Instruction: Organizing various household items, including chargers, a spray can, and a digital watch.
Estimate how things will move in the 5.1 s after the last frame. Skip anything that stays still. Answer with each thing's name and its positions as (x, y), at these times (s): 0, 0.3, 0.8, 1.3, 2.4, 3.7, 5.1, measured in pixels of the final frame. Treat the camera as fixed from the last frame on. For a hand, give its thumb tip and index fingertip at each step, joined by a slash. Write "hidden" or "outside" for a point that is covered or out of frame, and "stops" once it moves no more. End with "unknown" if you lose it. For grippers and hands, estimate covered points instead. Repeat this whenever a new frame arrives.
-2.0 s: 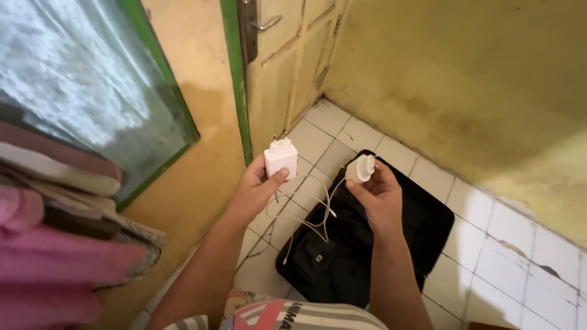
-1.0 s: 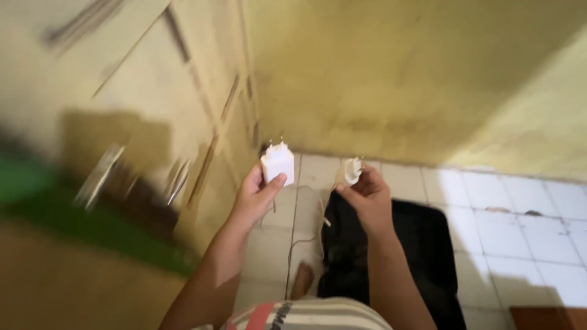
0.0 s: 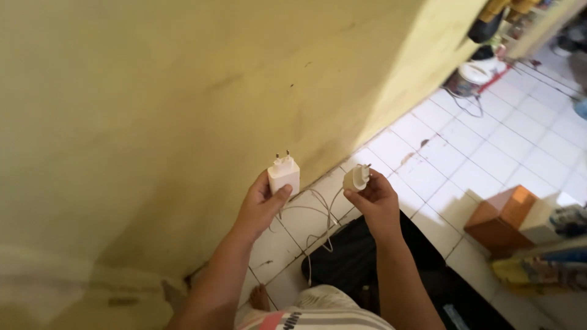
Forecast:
large white charger with cable: (283, 175) (311, 146) (376, 104) (447, 52) (578, 36) outside outside
small white charger with cable: (357, 178) (377, 165) (431, 134) (480, 89) outside outside outside
left hand: (288, 187)/(287, 172) (313, 154)/(315, 143) (376, 110)/(381, 100) (446, 55)/(452, 52) (577, 37)/(582, 39) outside outside
right hand: (348, 191)/(357, 170) (367, 176)/(379, 157) (419, 141)/(436, 127) (465, 94)/(485, 87) outside outside outside

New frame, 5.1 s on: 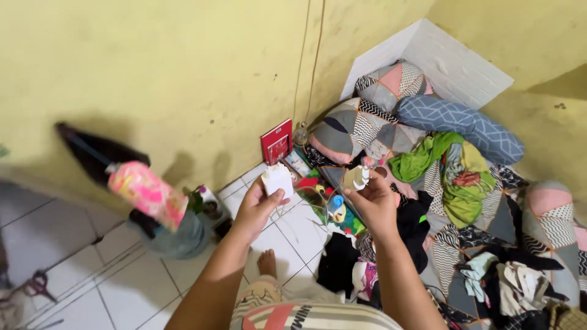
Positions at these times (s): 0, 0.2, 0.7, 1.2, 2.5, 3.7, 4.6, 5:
large white charger with cable: (278, 182) (280, 142) (295, 90) (313, 27) (270, 128) (276, 157) (291, 132) (296, 108)
small white charger with cable: (357, 178) (359, 144) (344, 112) (340, 102) (328, 130) (305, 165) hidden hidden
left hand: (281, 191)/(280, 172) (283, 150)/(283, 137) (300, 95)/(297, 84) (318, 37)/(312, 21) (273, 132)/(270, 126) (278, 159)/(277, 156) (292, 134)/(292, 130) (295, 107)/(299, 105)
right hand: (347, 191)/(357, 170) (349, 156)/(359, 139) (338, 122)/(345, 105) (333, 111)/(339, 97) (323, 136)/(329, 127) (302, 169)/(307, 162) (291, 167)/(291, 154) (298, 139)/(297, 136)

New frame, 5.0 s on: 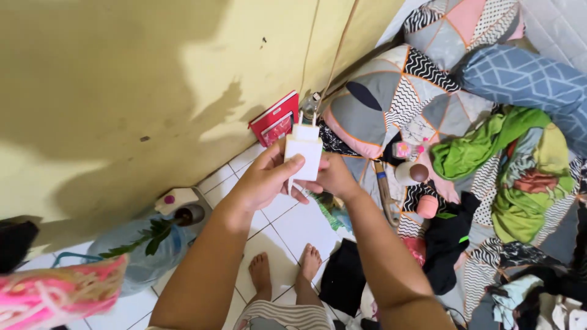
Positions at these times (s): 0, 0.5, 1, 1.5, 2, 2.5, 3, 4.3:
large white charger with cable: (303, 154) (288, 210) (252, 222) (218, 214) (233, 197) (256, 324) (194, 240) (228, 257)
left hand: (299, 157)/(310, 141) (283, 216)/(294, 199) (260, 226)/(270, 199) (236, 190)/(245, 174) (111, 295)/(214, 199) outside/(280, 327) (200, 204)/(223, 169) (242, 256)/(250, 215)
right hand: (304, 174)/(303, 168) (317, 173)/(324, 164) (291, 209)/(296, 185) (263, 216)/(250, 174) (259, 273)/(246, 275) (299, 248)/(284, 230) (241, 320)/(241, 268) (272, 246)/(282, 214)

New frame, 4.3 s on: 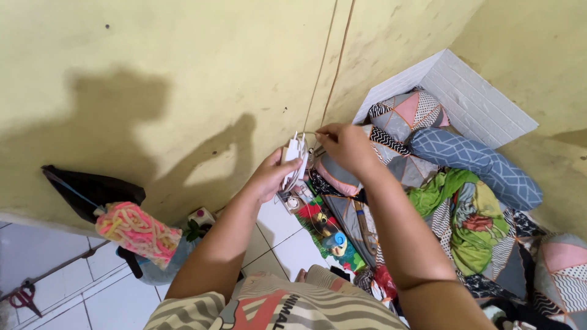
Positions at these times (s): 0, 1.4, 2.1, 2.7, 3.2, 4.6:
large white charger with cable: (294, 159) (328, 137) (300, 168) (288, 183) stops
left hand: (300, 160)/(300, 152) (312, 158)/(297, 139) (291, 182)/(287, 179) (280, 191)/(278, 188) (280, 193)/(276, 187) (299, 195)/(294, 188)
right hand: (319, 137)/(320, 133) (335, 149)/(333, 138) (309, 180)/(305, 176) (291, 188)/(291, 185) (291, 189)/(292, 185) (309, 191)/(308, 190)

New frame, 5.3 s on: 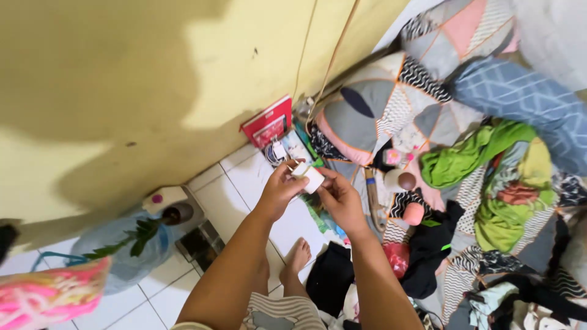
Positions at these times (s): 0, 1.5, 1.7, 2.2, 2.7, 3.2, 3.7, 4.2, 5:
small white charger with cable: (309, 177) (302, 183) (289, 165) (242, 194) (249, 242) (274, 184) (231, 193) (283, 239) (246, 239)
left hand: (305, 180)/(304, 163) (298, 213)/(293, 159) (296, 197)/(284, 120) (261, 190)/(240, 126) (271, 227)/(272, 165) (242, 222)/(251, 133) (253, 185)/(248, 128) (257, 248)/(280, 197) (254, 213)/(257, 176)
right hand: (319, 190)/(319, 171) (306, 205)/(293, 178) (294, 237)/(282, 214) (304, 309)/(317, 283) (311, 315)/(350, 299) (280, 191)/(264, 169) (302, 269)/(302, 257) (294, 182)/(277, 173) (271, 283)/(264, 266)

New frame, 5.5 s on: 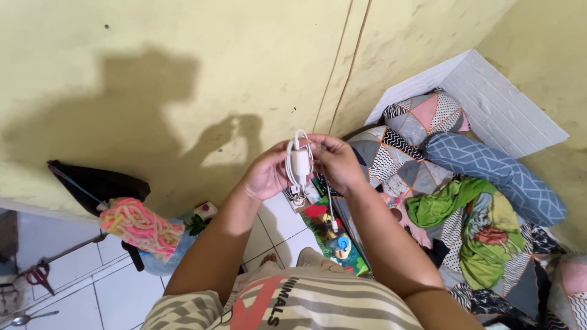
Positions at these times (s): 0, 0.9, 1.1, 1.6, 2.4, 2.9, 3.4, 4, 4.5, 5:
small white charger with cable: (300, 162) (302, 146) (304, 145) (316, 150) (311, 154) (314, 167) (310, 182) (305, 189) (305, 194) (307, 194)
left hand: (285, 151)/(307, 143) (288, 142)/(292, 125) (288, 140)/(294, 123) (301, 144)/(310, 126) (309, 154)/(310, 139) (316, 171)/(313, 159) (310, 183)/(306, 178) (308, 188)/(300, 185) (303, 196)/(299, 189) (305, 195)/(302, 187)
right hand: (311, 145)/(304, 143) (320, 170)/(317, 164) (316, 171)/(317, 161) (320, 168)/(333, 165) (323, 157)/(315, 153) (323, 167)/(318, 165) (317, 184)/(316, 182) (315, 189)/(315, 185) (314, 193)/(315, 192) (314, 194)/(314, 192)

